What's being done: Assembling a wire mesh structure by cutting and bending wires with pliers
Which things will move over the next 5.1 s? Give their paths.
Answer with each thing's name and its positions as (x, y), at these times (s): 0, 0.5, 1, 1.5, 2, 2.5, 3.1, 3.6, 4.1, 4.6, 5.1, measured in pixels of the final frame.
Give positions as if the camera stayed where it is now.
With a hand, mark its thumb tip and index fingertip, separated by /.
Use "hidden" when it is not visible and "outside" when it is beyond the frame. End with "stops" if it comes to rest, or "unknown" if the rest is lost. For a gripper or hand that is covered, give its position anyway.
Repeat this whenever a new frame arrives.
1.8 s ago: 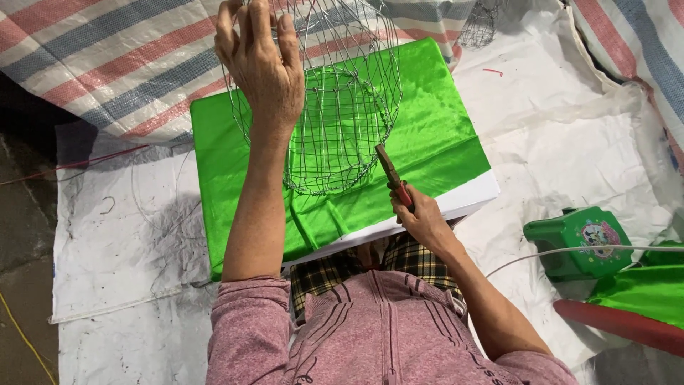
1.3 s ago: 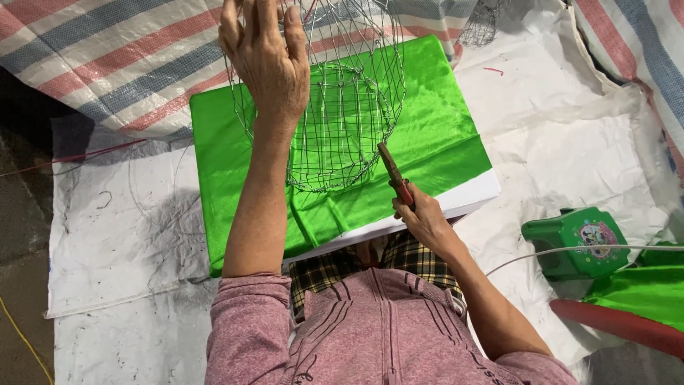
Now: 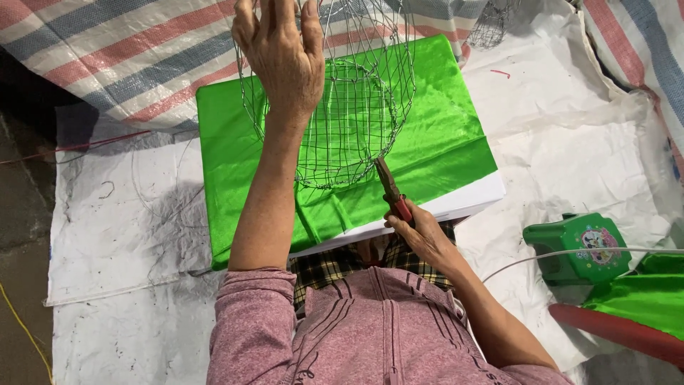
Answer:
red-handled pliers: (394, 197) (385, 196) (384, 195) (382, 197) (385, 195) (381, 195) (383, 193) (378, 196) (384, 193) (378, 200) (398, 188)
right hand: (390, 217)/(391, 221) (379, 214)/(382, 216) (379, 212)/(376, 216) (377, 217)/(380, 217) (382, 211)/(386, 209) (377, 212)/(381, 212) (385, 207)/(386, 207) (367, 216)/(365, 208) (387, 212)/(389, 202) (382, 221)/(378, 213) (389, 207)/(387, 191)

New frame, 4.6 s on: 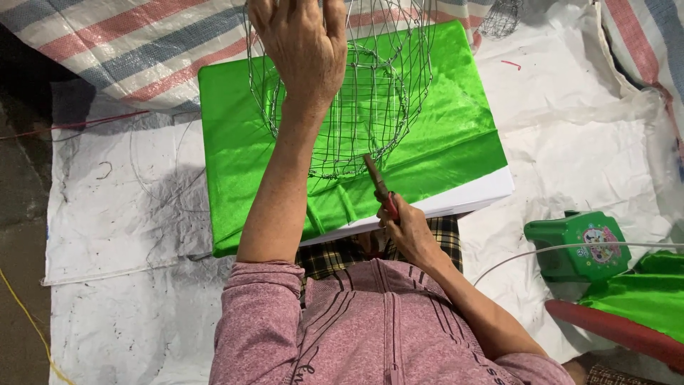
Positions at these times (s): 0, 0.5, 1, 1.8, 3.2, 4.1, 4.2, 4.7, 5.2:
wire mesh basket: (342, 72) (346, 73) (344, 75) (342, 78) stops
red-handled pliers: (384, 195) (405, 184) (392, 196) (399, 197) (359, 203) (366, 194) (366, 194) (367, 191) (366, 187)
left hand: outside outside outside (303, 102)/(271, 73) (309, 139)/(311, 139) (330, 164)/(317, 150) (329, 165)/(317, 152) stops
right hand: (387, 216)/(383, 207) (395, 202)/(393, 186) (388, 216)/(383, 214) (403, 221)/(412, 201) (363, 218)/(358, 214) (383, 204)/(373, 203) (383, 205)/(373, 203) (388, 199)/(379, 200) (382, 195)/(373, 195)

